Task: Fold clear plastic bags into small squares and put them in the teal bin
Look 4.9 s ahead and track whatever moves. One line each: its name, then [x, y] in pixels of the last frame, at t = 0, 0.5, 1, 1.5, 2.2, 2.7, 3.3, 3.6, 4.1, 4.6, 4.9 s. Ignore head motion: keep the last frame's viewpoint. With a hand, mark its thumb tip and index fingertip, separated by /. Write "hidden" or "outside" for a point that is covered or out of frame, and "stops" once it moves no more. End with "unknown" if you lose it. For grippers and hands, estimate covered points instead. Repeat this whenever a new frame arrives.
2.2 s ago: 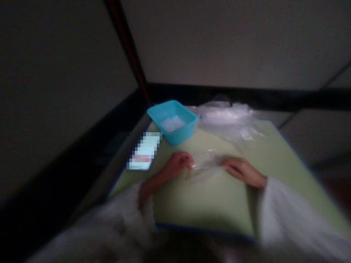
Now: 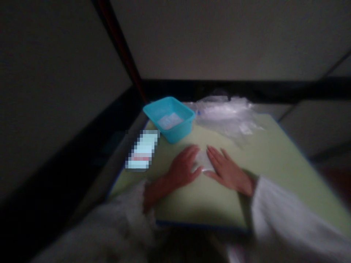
left hand: [200, 166]/[200, 151] [205, 170]/[203, 154] [204, 172]/[202, 153] [205, 173]/[201, 153] [213, 179]/[209, 157] [209, 179]/[206, 158] [198, 176]/[202, 153] [191, 173]/[200, 152] [184, 154]/[193, 146] [203, 176]/[209, 160] [204, 176]/[210, 161]
right hand: [206, 174]/[206, 152] [206, 175]/[206, 153] [207, 175]/[208, 153] [210, 172]/[212, 150] [208, 177]/[206, 153] [208, 176]/[207, 154] [213, 162]/[209, 147] [221, 153]/[216, 148] [221, 166]/[217, 165] [221, 174]/[217, 175] [221, 178]/[220, 181]

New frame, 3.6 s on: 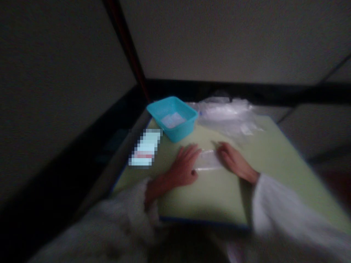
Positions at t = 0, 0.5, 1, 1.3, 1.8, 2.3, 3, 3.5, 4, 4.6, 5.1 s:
left hand: [192, 172]/[201, 152] [186, 154]/[194, 145] [204, 175]/[210, 160] [205, 175]/[211, 160] [204, 182]/[216, 171] unknown
right hand: [222, 153]/[217, 148] [222, 165]/[218, 165] [221, 173]/[218, 174] [222, 177]/[221, 180] [223, 179]/[221, 183] [223, 180]/[226, 185] [224, 179]/[219, 181] [223, 180]/[228, 187] [223, 180]/[229, 187] [222, 179]/[219, 180] [220, 175]/[220, 177]

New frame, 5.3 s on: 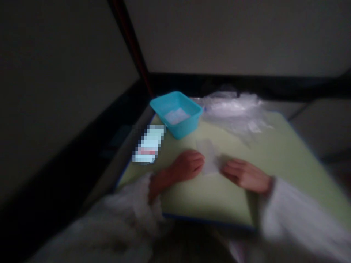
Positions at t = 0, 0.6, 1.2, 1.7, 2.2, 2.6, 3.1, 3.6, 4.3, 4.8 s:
left hand: [203, 165]/[204, 167] [202, 166]/[203, 167] [204, 171]/[206, 166] [203, 166]/[206, 167] [203, 164]/[206, 158] [203, 158]/[201, 139] [203, 155]/[198, 133] [203, 154]/[198, 133] [210, 166]/[214, 151] [212, 169]/[212, 152]
right hand: [224, 174]/[226, 178] [223, 174]/[224, 177] [224, 172]/[219, 170] [222, 177]/[217, 170] [223, 164]/[227, 168] [221, 155]/[225, 153] [222, 154]/[221, 147] [208, 175]/[210, 151] stops

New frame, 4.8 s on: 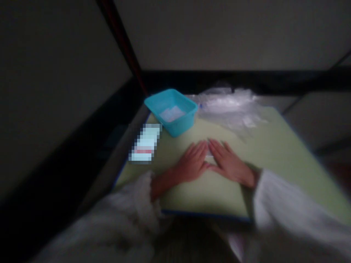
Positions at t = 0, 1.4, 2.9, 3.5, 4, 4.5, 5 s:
left hand: [209, 165]/[209, 148] [196, 154]/[200, 147] [203, 163]/[207, 148] [204, 162]/[207, 146] [202, 151]/[201, 155] [202, 151]/[203, 152] [203, 155]/[205, 148]

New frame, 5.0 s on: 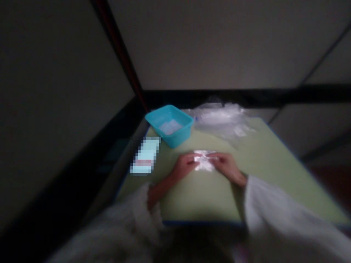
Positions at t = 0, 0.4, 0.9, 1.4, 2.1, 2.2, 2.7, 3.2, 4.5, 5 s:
left hand: [201, 165]/[202, 158] [201, 166]/[201, 154] [202, 166]/[201, 149] [200, 164]/[198, 147] [202, 167]/[201, 152] [202, 167]/[201, 151] [203, 167]/[200, 147] stops
right hand: [209, 160]/[206, 159] [208, 161]/[205, 154] [209, 161]/[207, 149] [207, 163]/[205, 154] [207, 164]/[205, 154] [207, 164]/[205, 153] [207, 163]/[207, 149] [211, 158]/[210, 144] [208, 161]/[205, 153] unknown

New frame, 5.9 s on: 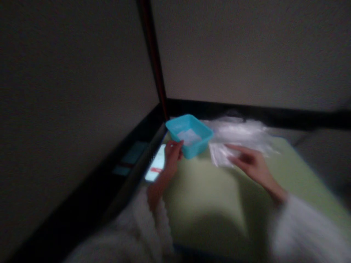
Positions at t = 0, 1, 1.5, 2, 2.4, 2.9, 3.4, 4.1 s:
clear plastic bag: [222, 155] [221, 137] [218, 145] [216, 149] [215, 148] [214, 149] stops
teal plastic bin: [189, 136] [216, 146] [225, 156] [227, 158] [226, 157] [226, 157] [225, 156] [221, 153]
left hand: [183, 141]/[178, 147] [203, 162]/[196, 164] [211, 172]/[205, 174] [214, 174]/[206, 176] [214, 174]/[206, 176] [214, 173]/[206, 175] [214, 173]/[206, 175] [209, 168]/[201, 171]
right hand: [230, 157]/[224, 147] [227, 139]/[223, 129] [225, 147]/[219, 146] [222, 152]/[213, 148] [223, 152]/[214, 143] [223, 151]/[215, 147] [221, 155]/[212, 150] [217, 161]/[209, 154]

